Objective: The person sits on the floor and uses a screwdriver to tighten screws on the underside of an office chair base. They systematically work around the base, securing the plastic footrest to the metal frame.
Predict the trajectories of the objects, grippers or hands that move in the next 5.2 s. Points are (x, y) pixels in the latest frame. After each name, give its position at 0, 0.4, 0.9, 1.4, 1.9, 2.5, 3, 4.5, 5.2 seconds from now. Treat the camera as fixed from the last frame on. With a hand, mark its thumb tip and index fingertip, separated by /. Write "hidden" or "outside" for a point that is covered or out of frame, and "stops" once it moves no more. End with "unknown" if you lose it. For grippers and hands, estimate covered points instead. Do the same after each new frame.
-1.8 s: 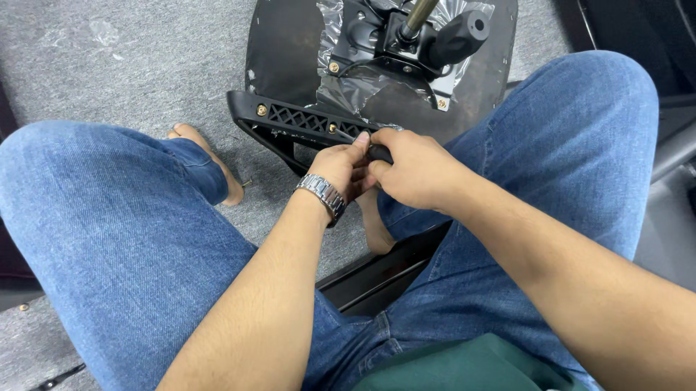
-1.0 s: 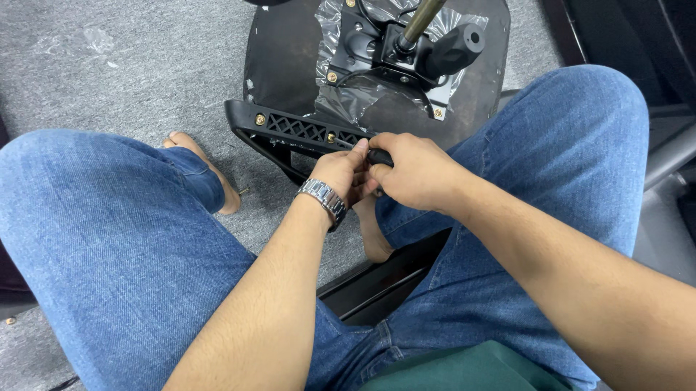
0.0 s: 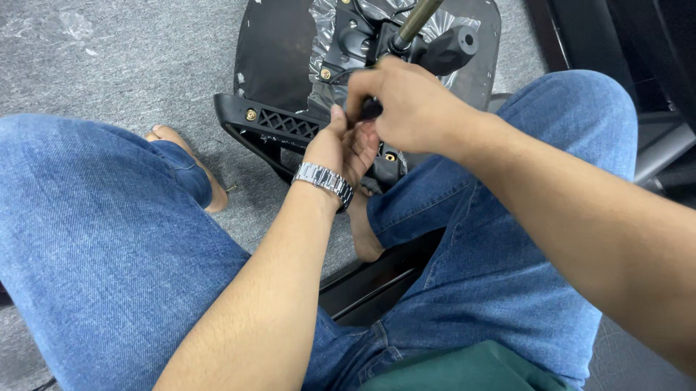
black-handled screwdriver: (368, 110) (365, 112) (358, 100) (364, 107) (355, 110) (365, 108) (369, 115) (373, 112) (341, 173)
left hand: (338, 107)/(362, 116) (340, 103)/(372, 116) (337, 98)/(370, 114) (330, 100)/(365, 113) (334, 92)/(358, 98) (349, 98)/(369, 105) (351, 108)/(369, 113) (354, 107)/(370, 114) (337, 150)/(347, 154)
right hand: (368, 122)/(362, 105) (370, 108)/(363, 103) (376, 103)/(362, 98) (369, 109)/(358, 97) (374, 101)/(364, 102) (374, 94)/(381, 82) (369, 106)/(390, 97) (375, 127)/(377, 114) (347, 127)/(348, 119)

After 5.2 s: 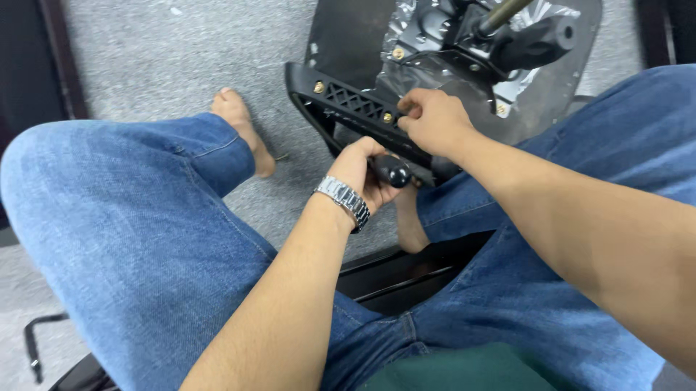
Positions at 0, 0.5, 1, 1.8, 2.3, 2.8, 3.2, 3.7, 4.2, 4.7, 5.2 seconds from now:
black-handled screwdriver: (385, 168) (370, 192) (368, 194) (365, 184) (364, 191) (363, 198) (368, 197) (373, 195) (386, 185) (392, 166) (388, 158)
left hand: (384, 143)/(394, 148) (369, 171)/(376, 178) (369, 172)/(375, 180) (355, 163)/(365, 165) (359, 170)/(363, 174) (361, 175)/(362, 179) (365, 176)/(365, 182) (369, 174)/(371, 178) (382, 159)/(382, 166) (390, 141)/(391, 159) (389, 135)/(393, 158)
right hand: (398, 118)/(399, 109) (386, 119)/(392, 116) (387, 114)/(386, 104) (354, 153)/(353, 155) (403, 142)/(398, 112) (391, 137)/(391, 113) (387, 134)/(391, 128) (388, 131)/(394, 118) (410, 170)/(411, 160) (390, 181)/(385, 171) (390, 167)/(390, 155)

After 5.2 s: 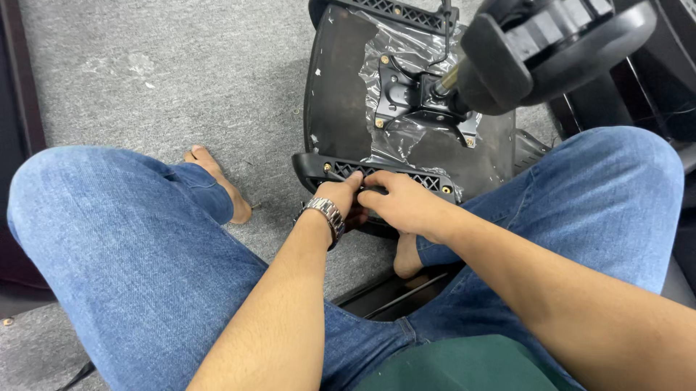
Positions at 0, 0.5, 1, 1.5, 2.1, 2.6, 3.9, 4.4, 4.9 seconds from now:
black-handled screwdriver: (360, 191) (365, 180) (377, 197) (368, 196) (376, 197) (373, 179) (364, 168) (351, 167) (345, 171)
black wheeled star-shaped chair base: (576, 43) (576, 43) (650, 7) (658, 7) outside stops
left hand: (359, 172)/(365, 192) (352, 171)/(361, 186) (362, 177)/(366, 191) (356, 177)/(362, 191) (362, 178)/(369, 194) (356, 170)/(366, 178) (349, 163)/(365, 172) (343, 170)/(356, 171) (340, 170)/(353, 171)
right hand: (361, 197)/(361, 188) (353, 187)/(360, 153) (433, 76)/outside (508, 101)/(631, 8) (547, 98)/(630, 17) (368, 197)/(378, 170) (360, 182)/(364, 158) (342, 192)/(349, 167) (349, 179)/(346, 171)

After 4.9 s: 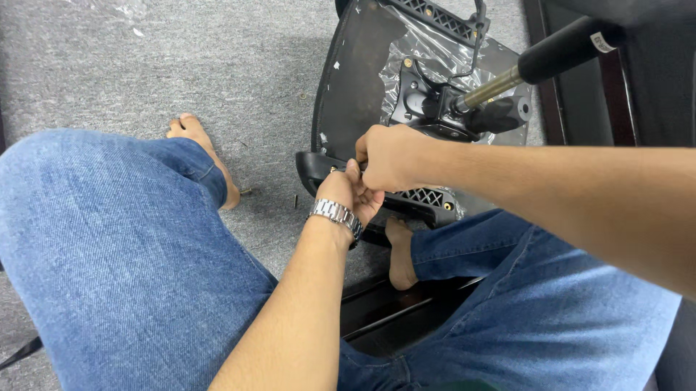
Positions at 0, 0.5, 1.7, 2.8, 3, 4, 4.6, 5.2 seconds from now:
black-handled screwdriver: (362, 166) (363, 173) (389, 174) (376, 185) (367, 183) (365, 173) (364, 176) (362, 185)
left hand: (352, 162)/(366, 167) (353, 167)/(367, 174) (363, 153)/(376, 169) (363, 171)/(373, 181) (358, 177)/(367, 181) (358, 177)/(371, 180) (299, 161)/(330, 175) (300, 156)/(299, 163)
right hand: (371, 179)/(365, 169) (370, 180)/(369, 175) (362, 174)/(375, 181) (372, 194)/(383, 194) (372, 201)/(405, 202) (374, 183)/(366, 171) (382, 189)/(366, 173) (376, 202)/(355, 177)

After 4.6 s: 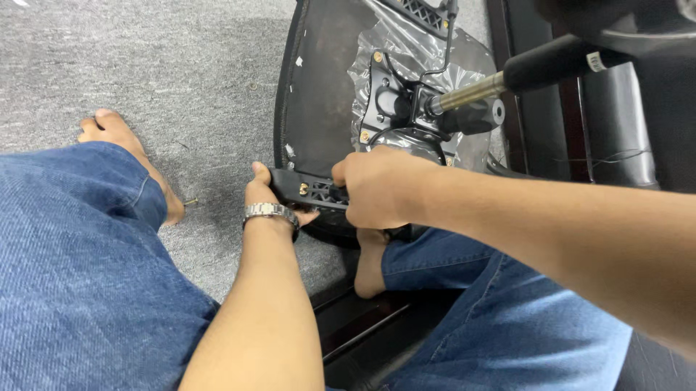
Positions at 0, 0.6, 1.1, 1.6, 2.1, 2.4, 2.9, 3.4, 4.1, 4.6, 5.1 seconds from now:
black-handled screwdriver: (340, 192) (340, 205) (337, 205) (339, 205) (341, 202) (338, 200) (314, 195) (318, 192) (324, 187) (336, 191) (344, 200)
left hand: (257, 162)/(292, 174) (258, 157)/(256, 162) (261, 160)/(255, 158) (257, 160)/(252, 155) (258, 161)/(254, 157) (258, 163)/(254, 158) (263, 163)/(261, 163) (269, 165)/(268, 167) (272, 168)/(269, 173) stops
right hand: (363, 209)/(341, 186) (358, 225)/(331, 194) (363, 228)/(335, 194) (362, 229)/(337, 196) (353, 223)/(339, 197) (351, 220)/(335, 192) (341, 224)/(332, 197) (348, 274)/(342, 211) (345, 193)/(357, 200) (351, 208)/(358, 206) (368, 229)/(382, 230)

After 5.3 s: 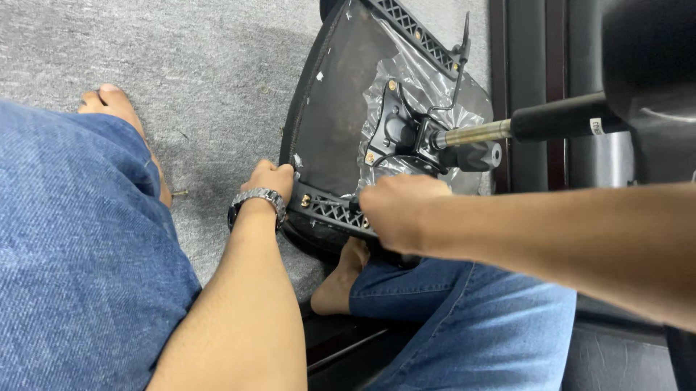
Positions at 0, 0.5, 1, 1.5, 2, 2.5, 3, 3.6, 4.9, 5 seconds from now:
black-handled screwdriver: (356, 205) (372, 217) (375, 210) (377, 203) (335, 232) (322, 229) (332, 218) (328, 215) (353, 204) (351, 198)
left hand: (287, 172)/(280, 174) (287, 170)/(280, 170) (290, 170)/(282, 170) (274, 157)/(274, 157) (282, 151)/(296, 162) (275, 150)/(279, 161) (238, 152)/(237, 129) (252, 144)/(238, 139) (273, 151)/(261, 150) (272, 153)/(260, 151)
right hand: (385, 230)/(380, 219) (350, 212)/(366, 221) (377, 241)/(372, 224) (379, 231)/(382, 199) (345, 285)/(345, 252) (348, 290)/(342, 270) (348, 245)/(342, 223) (345, 242)/(339, 226) (330, 198)/(337, 211) (328, 200)/(344, 212)

